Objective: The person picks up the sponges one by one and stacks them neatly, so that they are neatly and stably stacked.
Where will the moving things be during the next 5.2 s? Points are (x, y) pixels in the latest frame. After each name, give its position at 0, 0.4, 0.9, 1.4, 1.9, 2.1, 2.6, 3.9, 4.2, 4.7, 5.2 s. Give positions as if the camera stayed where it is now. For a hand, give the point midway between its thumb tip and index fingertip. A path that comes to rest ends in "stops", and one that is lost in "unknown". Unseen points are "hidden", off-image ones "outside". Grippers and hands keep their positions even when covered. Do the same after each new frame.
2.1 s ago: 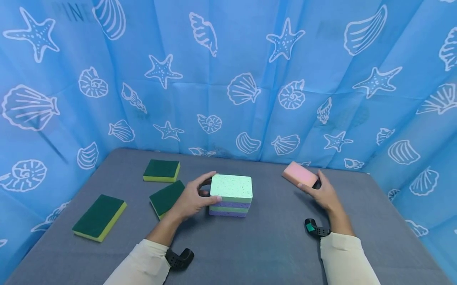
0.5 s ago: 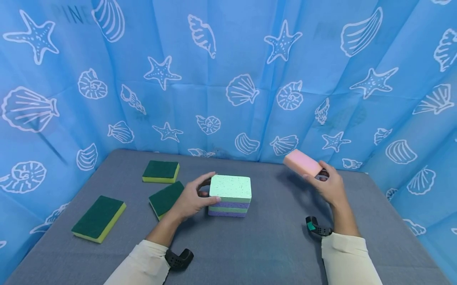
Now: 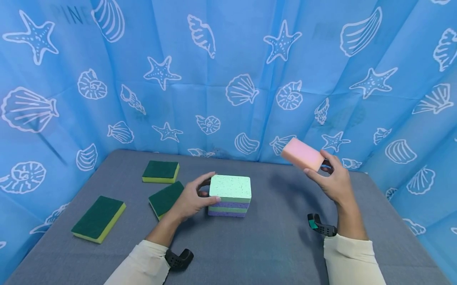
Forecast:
pink sponge: (302, 155) (299, 153) (293, 152) (283, 154) (271, 156) (265, 159) (246, 168) (230, 181) stops
right hand: (317, 159) (315, 158) (309, 158) (301, 161) (288, 163) (283, 164) (264, 171) (246, 181) stops

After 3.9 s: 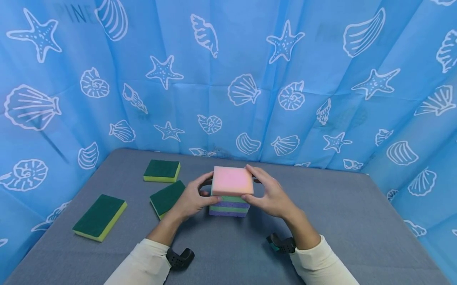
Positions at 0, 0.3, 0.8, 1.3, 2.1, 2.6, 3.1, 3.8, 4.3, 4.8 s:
green and yellow scouring sponge: (100, 217) (100, 217) (100, 217) (100, 217) (100, 217) (100, 217) (100, 217) (100, 217) (100, 216) (95, 204)
left hand: (223, 184) (223, 182) (222, 182) (223, 182) (179, 179) (140, 183) (99, 197) (96, 212) (96, 223) (85, 207)

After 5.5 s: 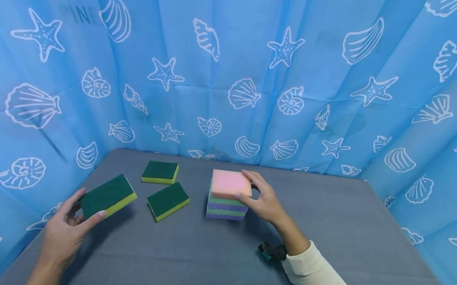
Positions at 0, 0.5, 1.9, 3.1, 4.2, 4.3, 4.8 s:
green and yellow scouring sponge: (108, 198) (125, 190) (188, 176) (227, 175) (233, 178) stops
left hand: (98, 197) (117, 188) (183, 173) (221, 170) (228, 172) stops

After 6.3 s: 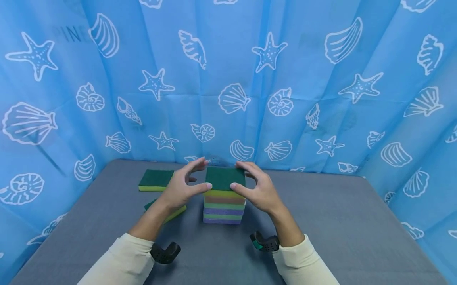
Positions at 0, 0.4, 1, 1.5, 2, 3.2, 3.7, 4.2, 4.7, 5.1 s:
green and yellow scouring sponge: (164, 210) (164, 210) (164, 210) (164, 210) (164, 210) (162, 206) (160, 203) (157, 198) (153, 190) (156, 179)
left hand: (212, 171) (184, 164) (150, 173) (149, 184) (153, 194) (161, 210) (158, 204) (154, 198) (152, 192) (156, 180)

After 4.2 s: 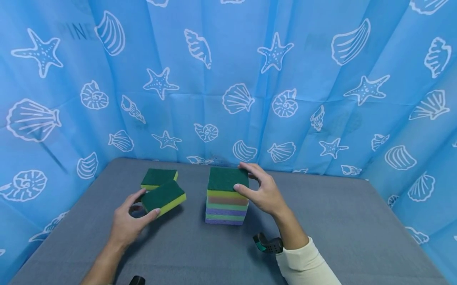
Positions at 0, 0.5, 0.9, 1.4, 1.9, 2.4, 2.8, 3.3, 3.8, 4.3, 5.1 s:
green and yellow scouring sponge: (164, 199) (163, 190) (169, 179) (185, 172) (203, 169) (218, 170) (224, 172) (227, 174) stops
left hand: (157, 197) (155, 191) (160, 179) (176, 172) (193, 167) (209, 166) (216, 167) (220, 167) stops
right hand: (242, 175) (241, 175) (241, 175) (242, 176) (241, 176) (241, 177) (241, 176) (245, 173) (247, 172) (248, 171) (252, 158)

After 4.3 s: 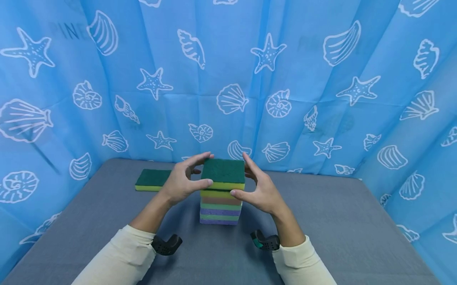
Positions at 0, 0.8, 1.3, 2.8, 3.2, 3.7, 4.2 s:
left hand: (216, 167) (217, 168) (217, 168) (177, 163) (159, 162) (149, 165) (150, 169)
right hand: (242, 170) (245, 158) (234, 163) (235, 168) stops

